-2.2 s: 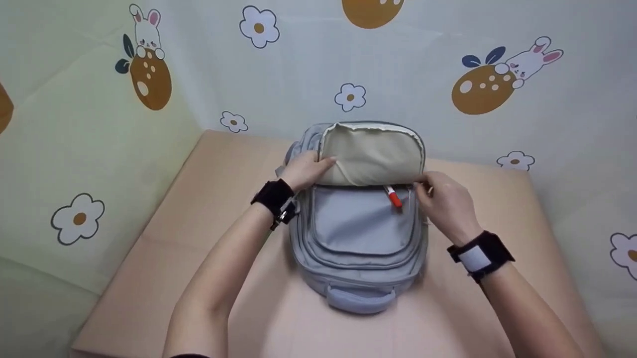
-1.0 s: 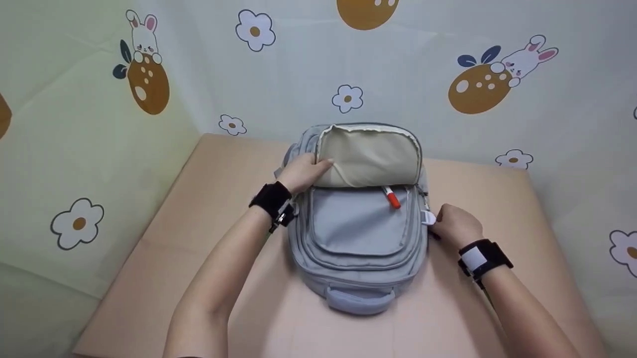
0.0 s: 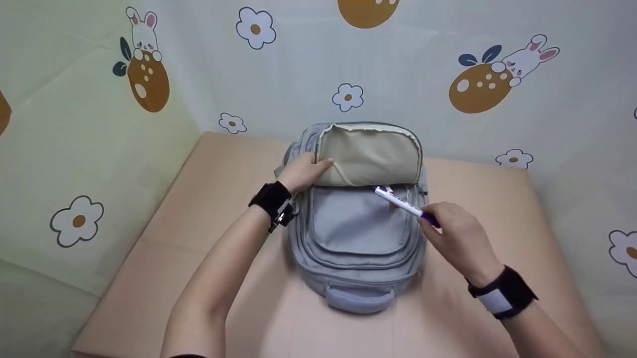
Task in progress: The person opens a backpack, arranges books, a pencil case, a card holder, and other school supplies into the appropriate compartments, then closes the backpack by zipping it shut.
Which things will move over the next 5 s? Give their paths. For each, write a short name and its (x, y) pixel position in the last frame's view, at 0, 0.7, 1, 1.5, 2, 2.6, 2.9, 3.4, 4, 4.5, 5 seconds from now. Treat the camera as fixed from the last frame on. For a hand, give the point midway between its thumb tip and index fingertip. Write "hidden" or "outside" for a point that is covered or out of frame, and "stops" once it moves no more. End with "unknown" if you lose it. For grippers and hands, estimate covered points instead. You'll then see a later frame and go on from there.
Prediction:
white marker with blue cap: (407, 207) (373, 196) (370, 189) (372, 196) (372, 196) hidden hidden hidden hidden hidden hidden
left hand: (320, 168) (321, 167) (321, 167) (318, 170) (318, 174) (322, 193) (321, 214) (315, 245) (314, 247) (298, 195) (299, 196)
right hand: (420, 217) (379, 208) (371, 199) (415, 161) (418, 174) (419, 203) (418, 217) (412, 237) (403, 242) (378, 236) (323, 248)

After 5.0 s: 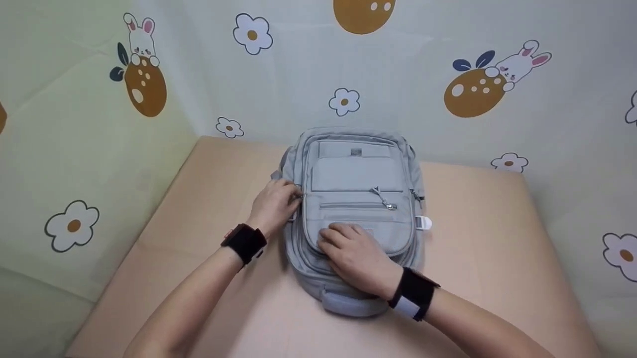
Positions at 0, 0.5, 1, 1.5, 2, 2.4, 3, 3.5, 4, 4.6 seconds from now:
left hand: (296, 200) (295, 203) (294, 206) (293, 221) (292, 222) (293, 223) (295, 245) (302, 257) stops
right hand: (319, 252) (326, 253) (332, 250) (333, 249) (361, 258) (374, 256) (375, 255) (378, 258) (396, 253) (395, 253)

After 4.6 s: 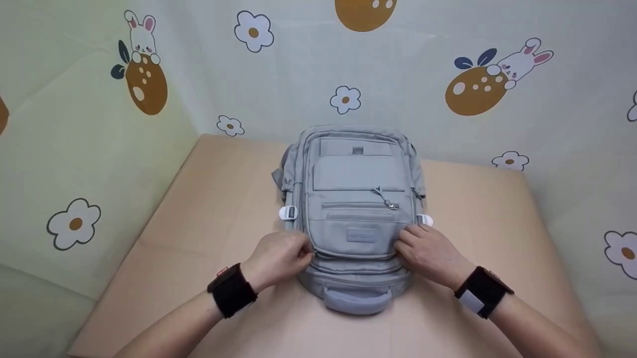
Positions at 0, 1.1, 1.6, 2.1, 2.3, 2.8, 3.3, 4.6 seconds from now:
left hand: (305, 258) (328, 254) (323, 251) (324, 251) (323, 251) (323, 253) (324, 252) (351, 254)
right hand: (396, 251) (397, 250) (393, 253) (341, 271) (338, 270) (368, 270) (390, 277) (394, 263)

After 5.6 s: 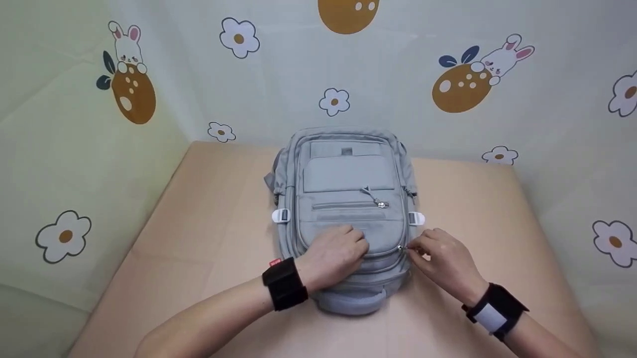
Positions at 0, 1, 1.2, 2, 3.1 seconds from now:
left hand: (359, 256) (373, 252) (374, 253) (369, 254) unknown
right hand: (406, 254) (411, 236) (412, 223) (405, 196) unknown

